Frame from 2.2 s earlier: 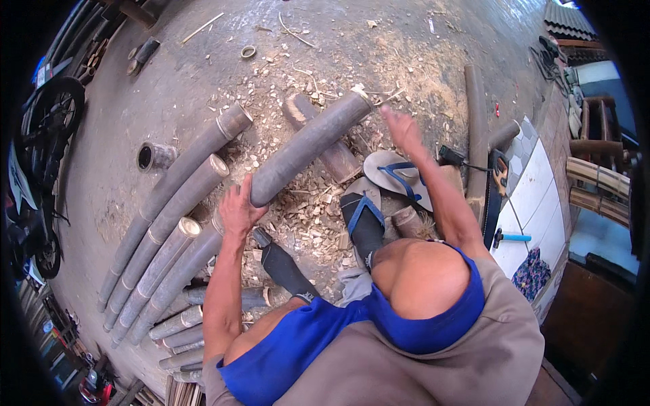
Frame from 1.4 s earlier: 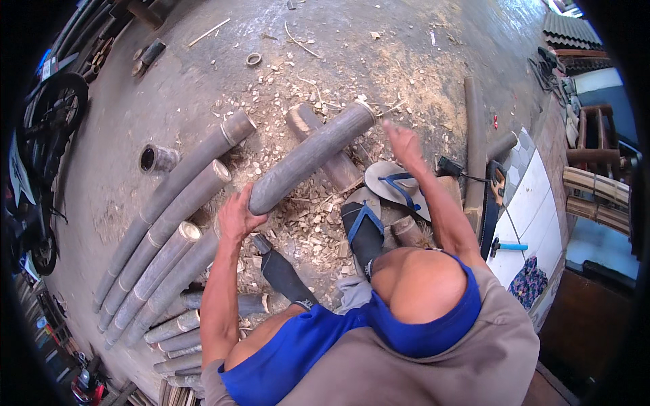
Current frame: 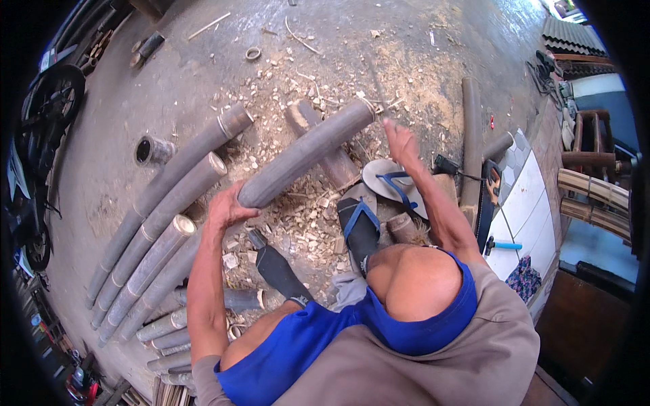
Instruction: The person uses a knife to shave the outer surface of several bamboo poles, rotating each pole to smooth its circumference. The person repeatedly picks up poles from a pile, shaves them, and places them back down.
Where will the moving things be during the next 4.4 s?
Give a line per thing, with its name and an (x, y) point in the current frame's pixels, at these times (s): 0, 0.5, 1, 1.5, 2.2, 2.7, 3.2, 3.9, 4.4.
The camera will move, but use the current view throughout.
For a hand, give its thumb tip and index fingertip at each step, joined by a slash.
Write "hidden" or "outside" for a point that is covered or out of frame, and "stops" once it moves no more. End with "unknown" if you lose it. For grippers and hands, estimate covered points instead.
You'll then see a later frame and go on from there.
large steel knife: (382, 99) (387, 93) (378, 117) (354, 113) (385, 113) (389, 117) (343, 124) (368, 115) (423, 93)
left hand: (257, 216)/(246, 180) (258, 216)/(244, 182) (254, 220)/(241, 185) (254, 220)/(241, 187) (256, 221)/(242, 187) (257, 217)/(245, 183) (249, 222)/(235, 190) stops
right hand: (380, 129)/(390, 143) (381, 131)/(391, 143) (377, 136)/(388, 147) (371, 146)/(387, 153) (384, 132)/(395, 145) (384, 134)/(395, 143) (373, 144)/(391, 153) (376, 137)/(391, 148) (417, 118)/(418, 136)

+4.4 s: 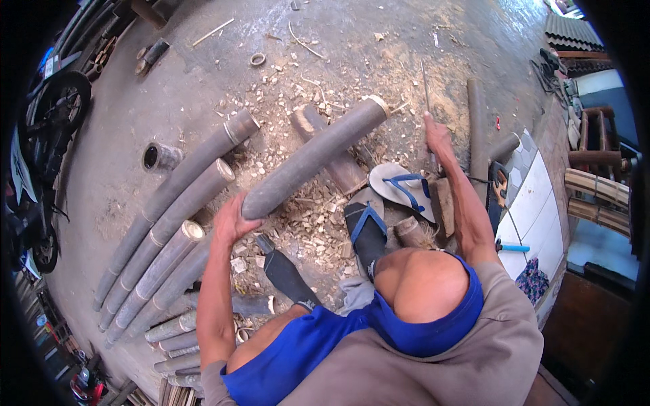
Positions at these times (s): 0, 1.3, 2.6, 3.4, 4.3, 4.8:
long gray-brown bamboo pole: (265, 198) (297, 167) (293, 174) stops
large steel knife: (426, 93) (343, 116) (344, 126) (355, 118) (347, 128) (339, 131)
left hand: (259, 226)/(244, 194) (281, 206)/(261, 180) (270, 215)/(252, 185) (272, 215)/(253, 184) (274, 209)/(257, 178) (267, 216)/(253, 183)
right hand: (421, 119)/(422, 136) (363, 150)/(381, 157) (365, 152)/(379, 157) (367, 150)/(381, 155) (364, 162)/(380, 161) (367, 150)/(382, 157)

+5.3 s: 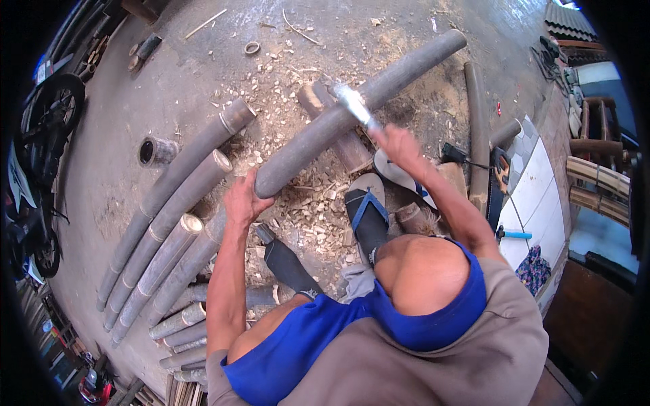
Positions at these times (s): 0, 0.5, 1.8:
large steel knife: (354, 106) (372, 99) (357, 107)

